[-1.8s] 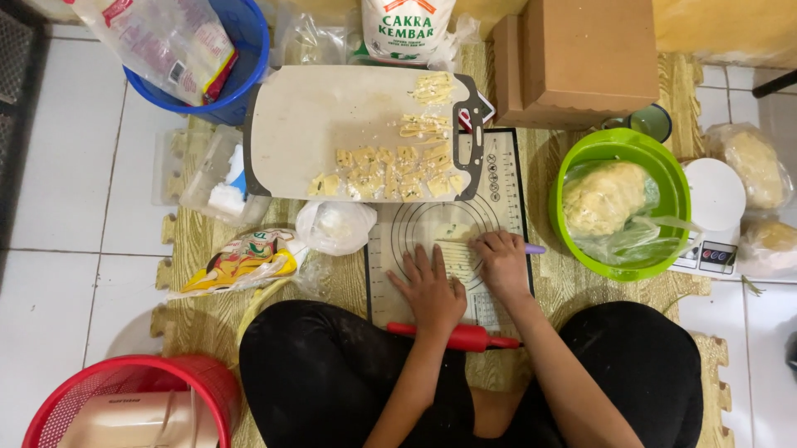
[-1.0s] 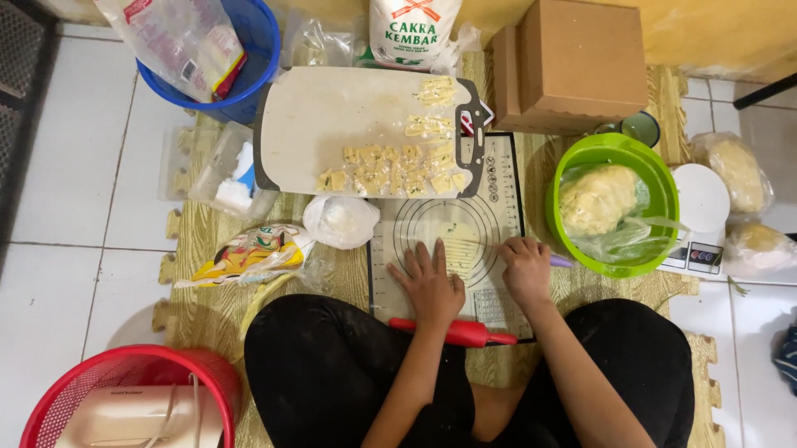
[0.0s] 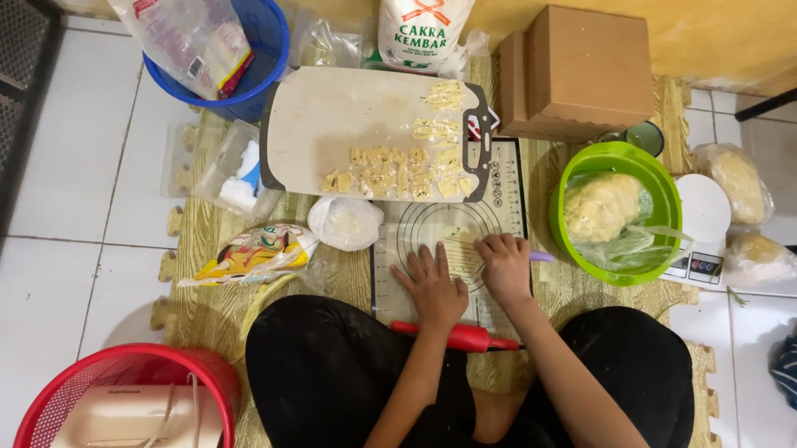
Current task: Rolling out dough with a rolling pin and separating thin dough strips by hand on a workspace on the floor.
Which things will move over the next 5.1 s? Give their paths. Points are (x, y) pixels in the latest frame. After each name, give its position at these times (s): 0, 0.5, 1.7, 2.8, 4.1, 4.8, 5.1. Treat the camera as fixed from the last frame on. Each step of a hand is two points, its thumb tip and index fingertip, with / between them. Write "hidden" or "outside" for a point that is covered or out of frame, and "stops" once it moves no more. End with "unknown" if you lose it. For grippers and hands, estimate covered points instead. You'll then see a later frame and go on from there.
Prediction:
knife with purple handle: (508, 251) (509, 254) (505, 244) (510, 244) (467, 242) (497, 271) (479, 253)
left hand: (459, 283)/(439, 247) (457, 280)/(441, 247) (459, 279)/(441, 245) (459, 280)/(441, 245) (422, 278)/(411, 266) (422, 267)/(409, 255) (424, 267)/(412, 257)
right hand: (495, 254)/(476, 247) (496, 253)/(482, 248) (492, 252)/(476, 241) (496, 244)/(482, 239) (456, 240)/(452, 235) (494, 290)/(506, 278) (494, 266)/(488, 254)

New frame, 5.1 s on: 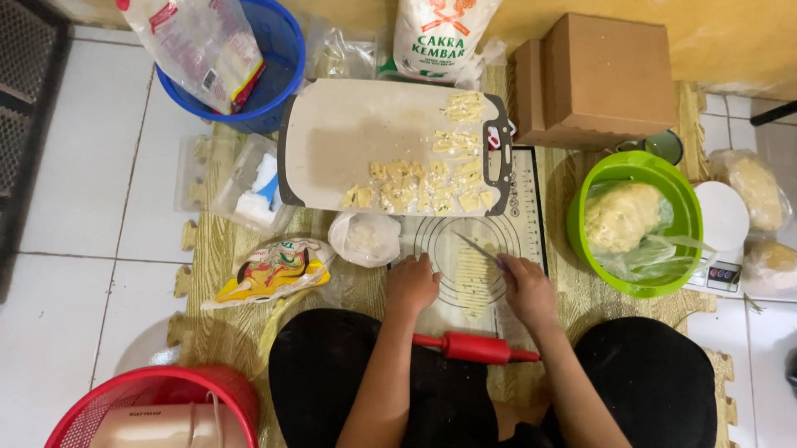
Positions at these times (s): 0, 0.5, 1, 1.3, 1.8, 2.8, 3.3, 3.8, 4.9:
knife with purple handle: (493, 259) (508, 256) (517, 257) (525, 254) (526, 261) (529, 263) (533, 246) (531, 252) (531, 252)
small dough piece: hidden hidden hidden hidden hidden (479, 243) (479, 243) (479, 240) (498, 224)
right hand: (507, 271)/(501, 259) (518, 260)/(504, 255) (524, 261)/(506, 254) (529, 271)/(532, 258) (524, 279)/(532, 269) (501, 286)/(504, 274) (530, 259)/(538, 247) (487, 243)/(491, 241) (502, 217)/(508, 214)

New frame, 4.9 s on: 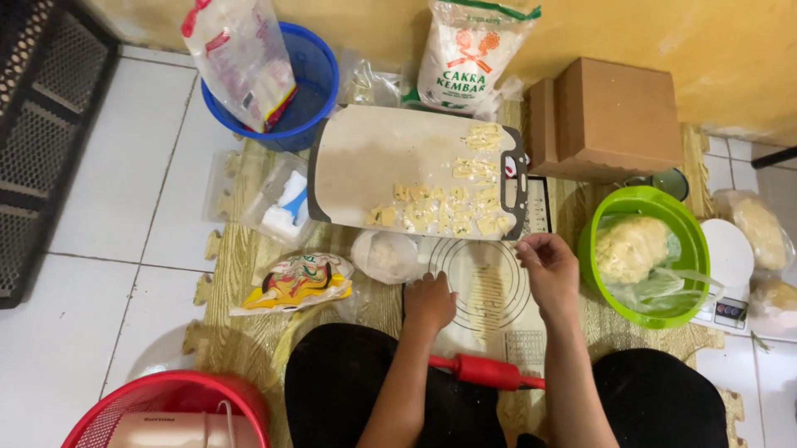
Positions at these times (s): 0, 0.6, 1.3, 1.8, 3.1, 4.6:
small dough piece: (518, 251) (375, 200) (389, 222) stops
left hand: (454, 293)/(439, 279) (448, 290)/(441, 280) (381, 232)/(362, 230) (377, 230)/(352, 225) (426, 258)/(430, 257) (464, 279)/(462, 266)
right hand: (519, 246)/(525, 243) (362, 200)/(368, 196) (477, 233)/(478, 230) (508, 275)/(512, 272) (505, 275)/(509, 273) (503, 273)/(505, 271)

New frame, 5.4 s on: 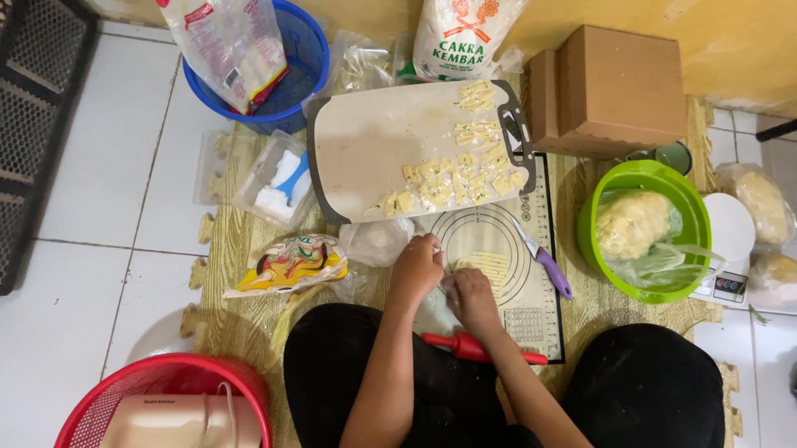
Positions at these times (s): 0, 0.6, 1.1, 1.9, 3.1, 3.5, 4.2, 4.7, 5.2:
thin dough strip: (486, 256) (484, 257) (486, 262) (490, 256) (515, 251) (504, 254) (493, 261) (487, 258) (487, 259)
left hand: (439, 256)/(436, 250) (447, 272)/(453, 255) (468, 267)/(472, 263) (470, 261)/(470, 259) (461, 235)/(466, 238) (479, 271)/(496, 247) (486, 258)/(488, 253) (488, 265)/(489, 260) (484, 261)/(479, 253)
right hand: (444, 287)/(449, 285) (478, 268)/(479, 267) (505, 259)/(503, 261) (519, 254)/(518, 255) (538, 249)/(541, 245) (538, 252)/(539, 247) (496, 271)/(501, 260) (495, 267)/(500, 258) (503, 265)/(501, 260)

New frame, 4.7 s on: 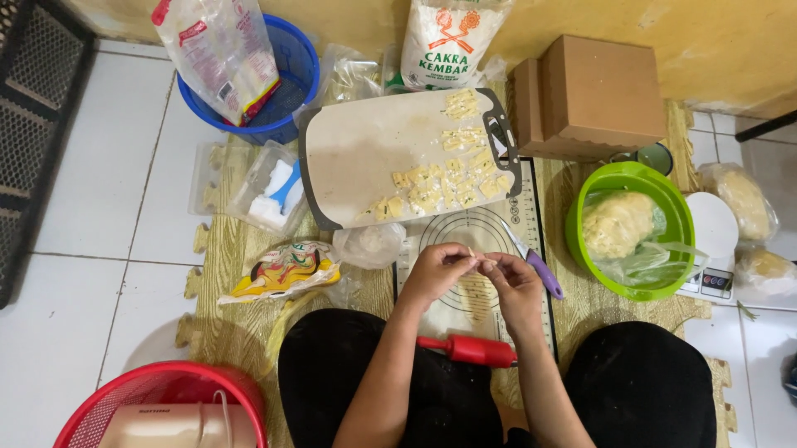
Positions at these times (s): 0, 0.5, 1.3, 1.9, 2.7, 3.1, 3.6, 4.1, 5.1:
thin dough strip: (477, 258) (477, 259) (482, 259) (478, 261) (480, 259) (482, 262) (491, 262) (454, 202) (350, 189)
left hand: (476, 263)/(477, 259) (472, 260)/(467, 253) (476, 279)/(476, 257) (473, 273)/(475, 255) (480, 265)/(474, 250) (479, 265)/(473, 247) (474, 255)/(464, 238) (365, 218)/(346, 212) (361, 208)/(334, 202)
right hand: (483, 265)/(487, 256) (491, 263)/(488, 258) (479, 273)/(489, 250) (479, 272)/(487, 251) (485, 267)/(490, 252) (489, 261)/(487, 257) (506, 251)/(501, 250) (453, 191)/(458, 186) (390, 185)/(388, 184)

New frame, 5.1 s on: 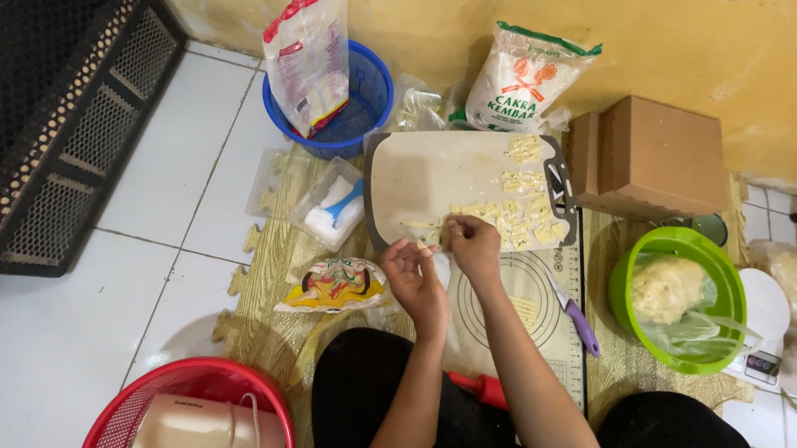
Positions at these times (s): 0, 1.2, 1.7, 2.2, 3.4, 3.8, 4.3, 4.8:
thin dough strip with herb flecks: (448, 228) (430, 209) (421, 212) stops
left hand: (430, 248)/(406, 240) (474, 272)/(475, 273) (466, 273)/(468, 272) (472, 276)/(471, 274) stops
right hand: (451, 225)/(448, 223) (434, 203)/(437, 196) (449, 223)/(448, 215) (560, 304)/(559, 300) (532, 309)/(537, 309) (538, 312)/(540, 310) (533, 311)/(535, 309) (537, 307)/(536, 303)

